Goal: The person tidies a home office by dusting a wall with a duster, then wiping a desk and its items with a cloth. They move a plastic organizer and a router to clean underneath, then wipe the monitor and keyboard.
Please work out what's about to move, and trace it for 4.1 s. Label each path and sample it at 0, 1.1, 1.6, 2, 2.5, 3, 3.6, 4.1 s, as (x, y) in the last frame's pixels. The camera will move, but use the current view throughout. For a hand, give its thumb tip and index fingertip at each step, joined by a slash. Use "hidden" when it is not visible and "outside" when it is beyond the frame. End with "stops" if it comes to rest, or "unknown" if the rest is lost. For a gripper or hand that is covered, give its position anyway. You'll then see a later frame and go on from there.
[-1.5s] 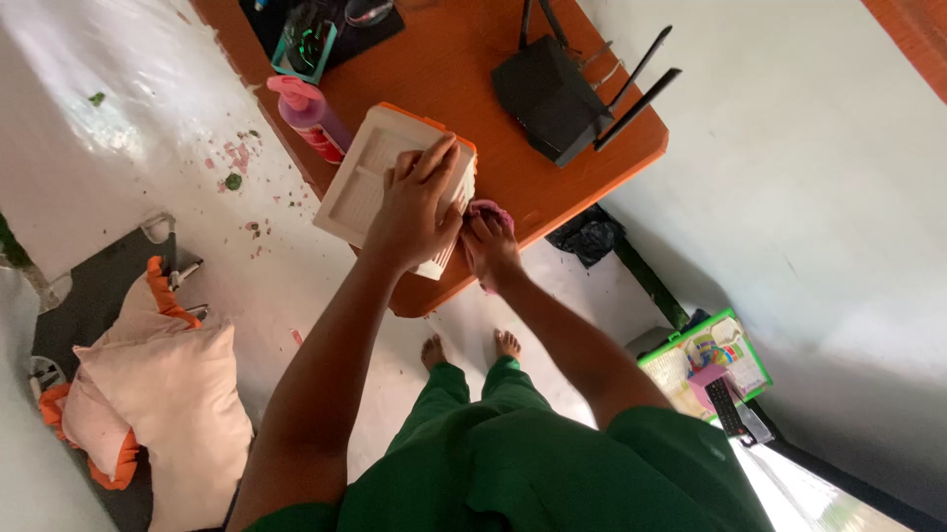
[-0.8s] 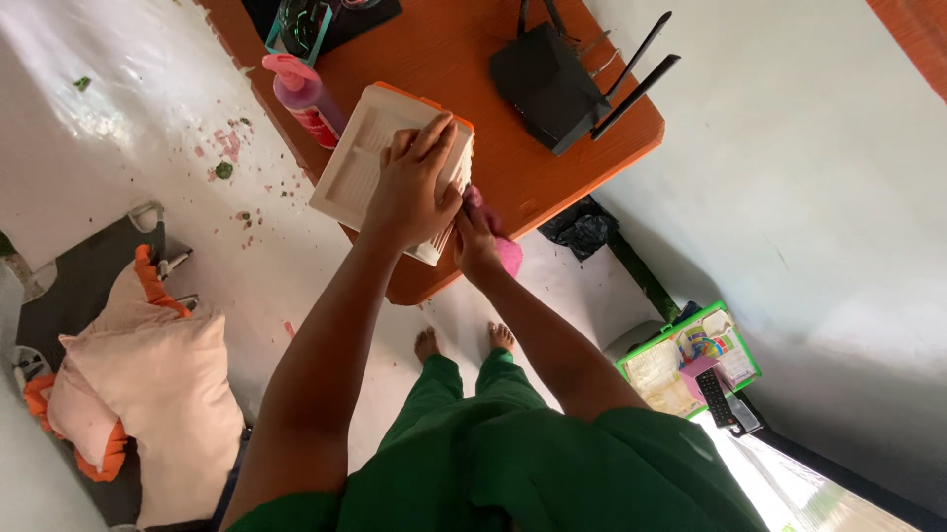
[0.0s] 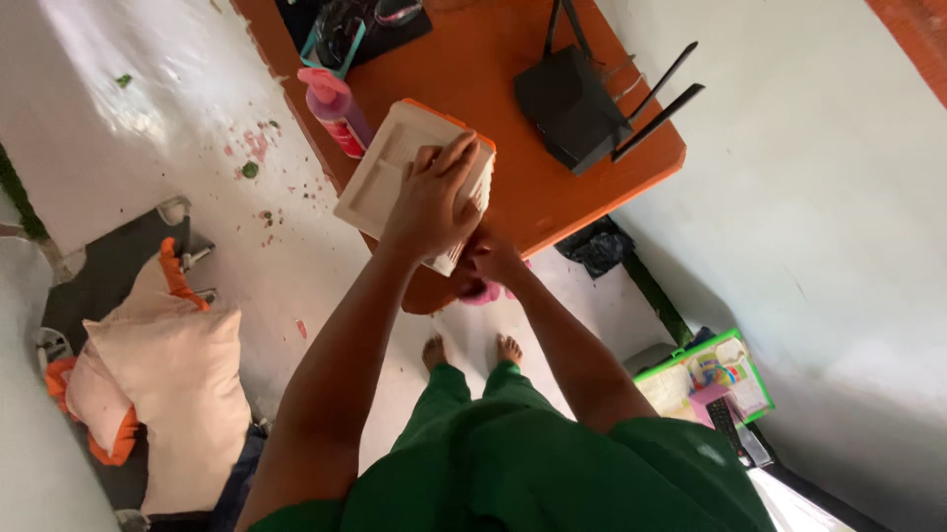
magenta cleaning cloth: (476, 281) (423, 238) (413, 224) stops
white plastic drawer organizer: (414, 185) (356, 268) stops
left hand: (473, 206)/(475, 144) (435, 167)/(437, 121) (611, 428)/(667, 394) outside outside outside outside (853, 434)/(880, 383)
right hand: (472, 252)/(470, 244) (443, 163)/(454, 112) (571, 401)/(616, 393) outside outside outside outside (839, 426)/(906, 423)

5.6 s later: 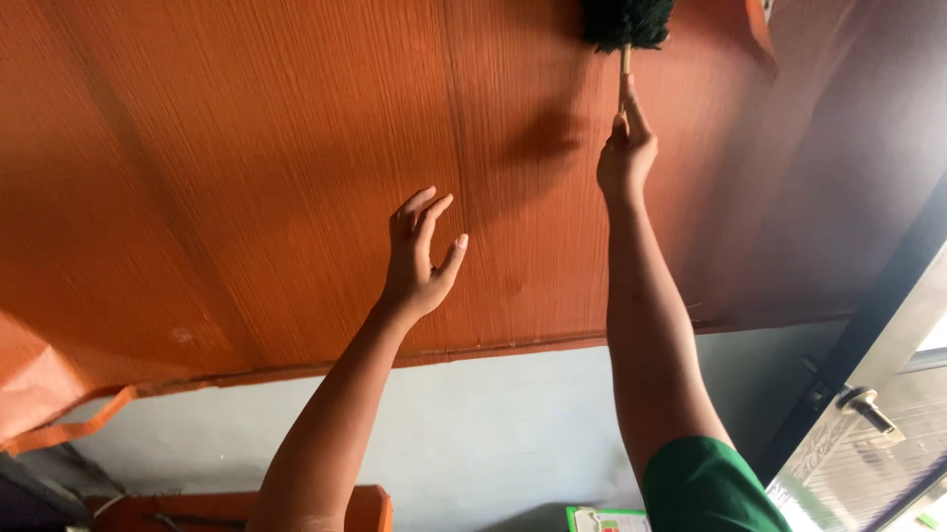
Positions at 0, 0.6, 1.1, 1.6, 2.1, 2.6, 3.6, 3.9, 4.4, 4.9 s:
multicolored duster: (627, 18) outside outside outside outside (463, 43) (119, 319) (67, 274) (244, 335) (315, 329)
left hand: (465, 238)/(448, 197) (499, 125)/(489, 38) (524, 88)/outside (499, 82)/outside (447, 90)/(452, 5) (221, 137)/(180, 97) (5, 266)/outside (59, 295)/(5, 283) (188, 285)/(160, 276) (257, 314)/(235, 306)
right hand: (623, 118)/(628, 73) (612, 64)/(616, 7) (719, 23)/outside (735, 5)/outside (604, 57)/outside (443, 106)/(432, 89) (288, 235)/(272, 227) (321, 278)/(279, 267) (424, 326)/(388, 317) (464, 315)/(430, 313)

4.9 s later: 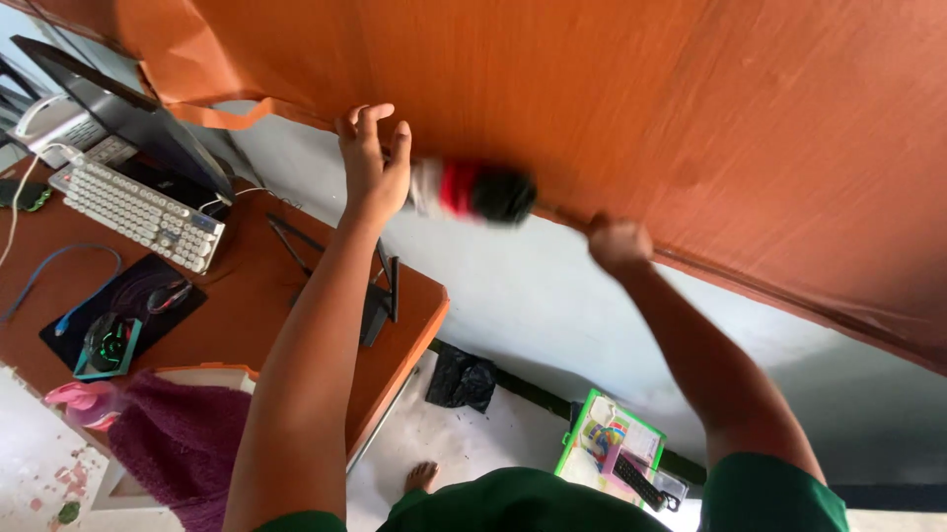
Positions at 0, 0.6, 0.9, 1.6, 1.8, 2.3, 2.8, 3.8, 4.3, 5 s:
multicolored duster: (451, 189) (514, 127) (564, 103) (566, 260) (604, 199) (836, 398) (793, 365) (630, 262) (608, 244) (630, 271)
left hand: (405, 131)/(388, 110) (462, 172)/(451, 153) (488, 200)/(477, 180) (564, 231)/(550, 201) (584, 241)/(573, 209) (607, 276)/(613, 245) (577, 270)/(581, 245) (679, 370)/(676, 357) (644, 363)/(644, 354) (617, 367)/(618, 360)
right hand: (598, 230)/(565, 208) (658, 231)/(630, 214) (717, 241)/(688, 216) (708, 347)/(677, 316) (697, 351)/(681, 311) (678, 359)/(705, 368) (627, 344)/(627, 333) (827, 332)/(788, 304) (773, 332)/(742, 311) (778, 328)/(750, 307)

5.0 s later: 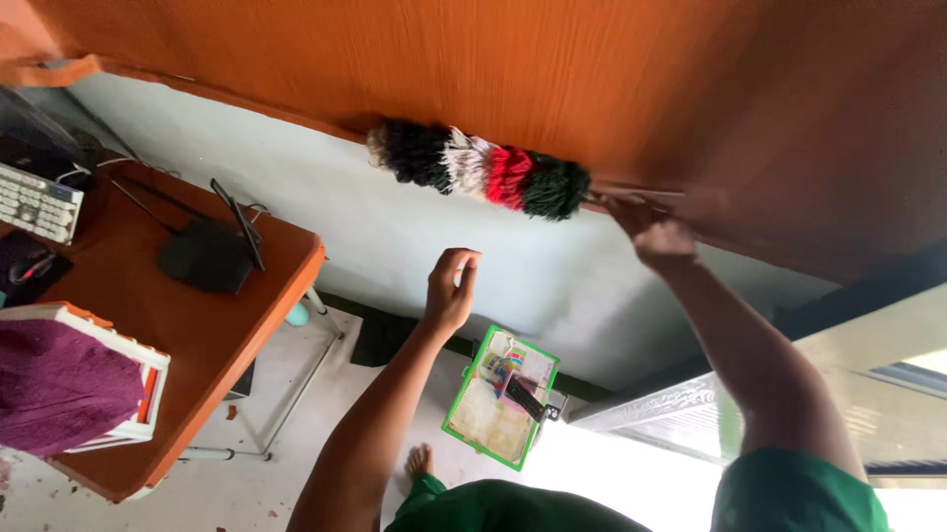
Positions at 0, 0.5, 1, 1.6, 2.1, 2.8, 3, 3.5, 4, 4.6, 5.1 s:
multicolored duster: (494, 171) (361, 135) (303, 88) (197, 44) (513, 203) (666, 361) (740, 334) (768, 303) outside outside outside
left hand: (475, 260)/(479, 255) (452, 243)/(457, 239) (349, 166)/(342, 149) (292, 119)/(287, 103) (462, 208)/(462, 193) (586, 357)/(597, 342) (569, 340)/(585, 325) (479, 233)/(496, 225) (382, 76)/(403, 62) outside outside
right hand: (629, 213)/(601, 194) (512, 189)/(480, 164) (459, 149)/(416, 119) (367, 112)/(325, 79) (617, 311)/(595, 268) (594, 478)/(618, 466) (563, 380)/(605, 373) (605, 261)/(642, 271) (521, 111)/(542, 80) outside outside

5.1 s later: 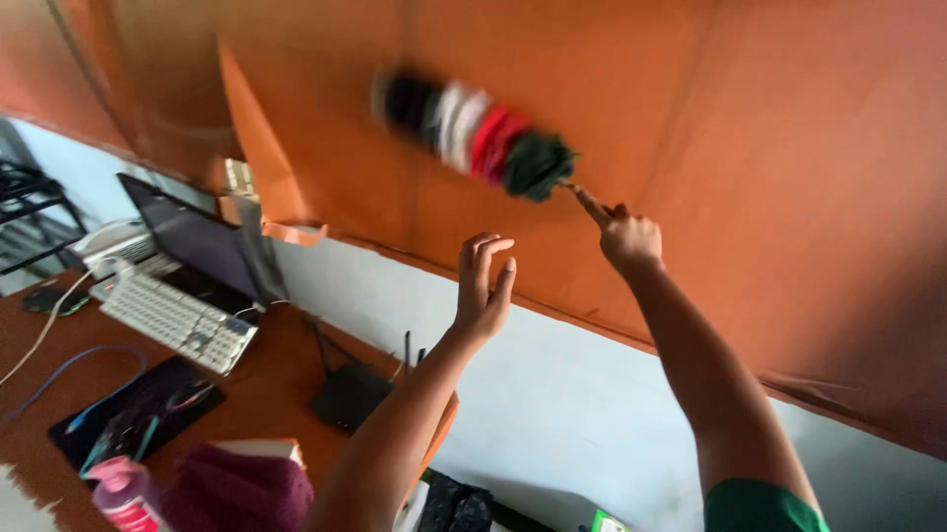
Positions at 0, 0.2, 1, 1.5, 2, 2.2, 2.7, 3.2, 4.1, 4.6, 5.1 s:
multicolored duster: (485, 139) (504, 45) (341, 124) (367, 236) (459, 312) (500, 344) (518, 435) outside outside outside outside
left hand: (512, 261)/(508, 242) (476, 254)/(471, 237) (323, 270)/(322, 260) (335, 287)/(338, 274) (516, 382)/(511, 367) (566, 461)/(553, 437) outside outside outside outside outside
right hand: (624, 214)/(603, 173) (627, 160)/(610, 118) (450, 202)/(422, 162) (483, 273)/(458, 256) (576, 379)/(542, 348) (603, 440)/(579, 405) outside outside outside outside outside

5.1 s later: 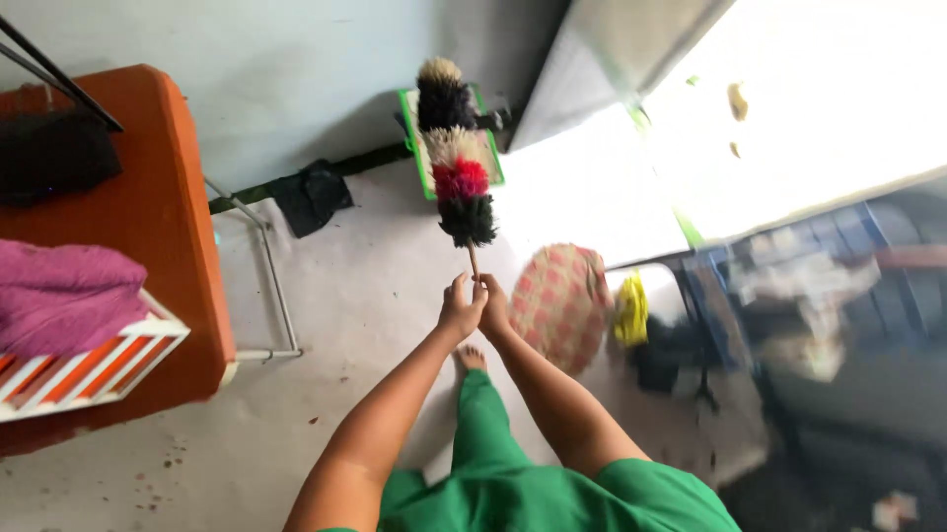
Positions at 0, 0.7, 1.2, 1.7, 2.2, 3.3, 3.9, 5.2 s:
magenta cleaning cloth: (62, 299) (62, 299) (62, 299) (62, 299) (62, 299) (131, 261) (165, 319) (227, 357)
multicolored duster: (459, 167) (436, 144) (415, 143) stops
white plastic drawer organizer: (89, 352) (89, 352) (89, 352) (89, 352) (89, 352) (124, 308) (141, 281) (138, 288)
left hand: (485, 288)/(464, 272) (453, 239)/(438, 239) (418, 265)/(420, 246) (272, 513)/(275, 487) outside outside outside outside
right hand: (476, 284)/(474, 279) (457, 224)/(467, 204) (420, 273)/(411, 245) (255, 365)/(247, 330) outside outside (110, 403)/(78, 402) (178, 410)/(121, 404)

